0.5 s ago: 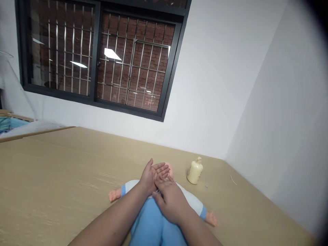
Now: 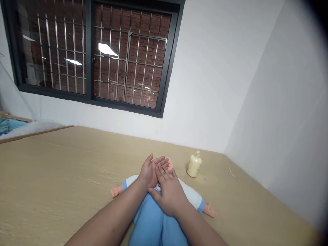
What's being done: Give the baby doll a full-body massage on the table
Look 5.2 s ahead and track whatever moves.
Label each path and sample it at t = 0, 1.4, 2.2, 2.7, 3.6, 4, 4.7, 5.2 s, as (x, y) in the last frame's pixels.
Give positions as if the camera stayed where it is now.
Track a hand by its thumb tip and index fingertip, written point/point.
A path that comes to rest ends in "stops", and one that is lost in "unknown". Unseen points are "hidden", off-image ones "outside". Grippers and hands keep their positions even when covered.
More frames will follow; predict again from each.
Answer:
baby doll in blue and white outfit: (155, 212) (155, 212) (155, 212) (155, 212) (155, 212) (155, 212) (161, 196) (161, 202)
left hand: (153, 154)/(164, 157) (154, 154)/(168, 157) (154, 155)/(167, 158) (147, 151)/(159, 153) (150, 152)/(163, 155) (153, 152)/(167, 158) (160, 173)/(161, 177) (160, 173)/(162, 173)
right hand: (150, 190)/(155, 168) (149, 196)/(154, 167) (150, 198)/(154, 168) (150, 201)/(151, 173) (148, 204)/(151, 173) (155, 188)/(159, 167) (160, 239)/(149, 211) (172, 184)/(170, 174)

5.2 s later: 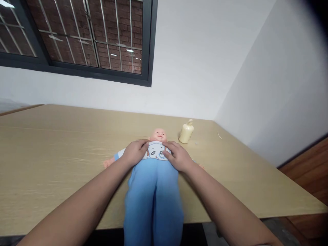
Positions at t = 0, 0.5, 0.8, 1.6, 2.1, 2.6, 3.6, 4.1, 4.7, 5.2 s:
baby doll in blue and white outfit: (155, 167) (163, 181) (160, 169) (157, 168) (163, 169) (159, 166) (157, 165) (164, 167) (159, 165) (157, 168)
left hand: (150, 144)/(153, 143) (166, 170)/(173, 168) (155, 149)/(157, 145) (151, 145)/(155, 143) (169, 186)/(177, 177) (155, 150)/(159, 144) (151, 145)/(154, 143) (164, 169)/(173, 158) (151, 144)/(154, 142) (150, 145)/(153, 144)
right hand: (163, 153)/(161, 144) (167, 149)/(164, 146) (167, 150)/(163, 146) (162, 158)/(158, 146) (168, 147)/(167, 149) (167, 148)/(166, 147) (164, 152)/(161, 144) (170, 146)/(171, 151) (170, 146)/(168, 146) (153, 180)/(145, 170)

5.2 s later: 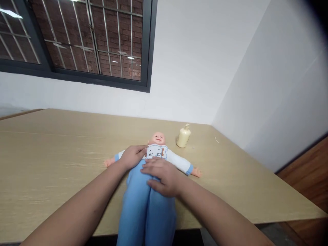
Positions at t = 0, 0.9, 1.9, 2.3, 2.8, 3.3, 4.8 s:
baby doll in blue and white outfit: (152, 171) (153, 169) (154, 164) stops
left hand: (147, 148)/(150, 148) (128, 163)/(130, 154) (113, 156)/(111, 156) (114, 151)/(110, 156) (113, 156)/(114, 155) (114, 155)/(112, 157) (116, 157)/(114, 158)
right hand: (148, 184)/(141, 173) (183, 173)/(180, 161) (190, 159)/(191, 158) (187, 156)/(190, 156) (190, 160)/(190, 156) (189, 153)/(191, 157) (187, 161)/(189, 158)

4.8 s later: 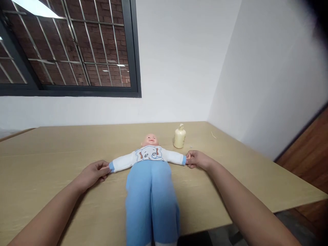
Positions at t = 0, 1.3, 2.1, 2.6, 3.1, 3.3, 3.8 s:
right hand: (185, 162)/(187, 159) (187, 154)/(189, 158) (187, 157)/(187, 157) (190, 156)/(187, 156) (185, 161)/(187, 159) (185, 157)/(188, 159) (188, 162)/(188, 158)

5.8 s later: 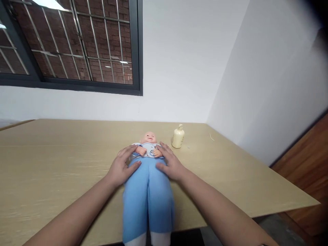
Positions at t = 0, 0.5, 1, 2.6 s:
left hand: (138, 160)/(138, 146) (100, 146)/(116, 148) (126, 147)/(133, 146) unknown
right hand: (157, 164)/(158, 145) (186, 141)/(178, 147) (171, 147)/(162, 146) (163, 153)/(159, 147)

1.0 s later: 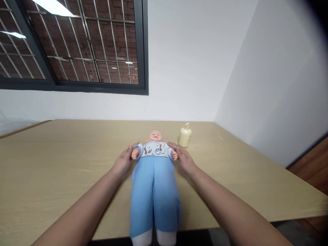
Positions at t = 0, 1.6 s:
right hand: (177, 147)/(169, 145) (170, 152)/(166, 146)

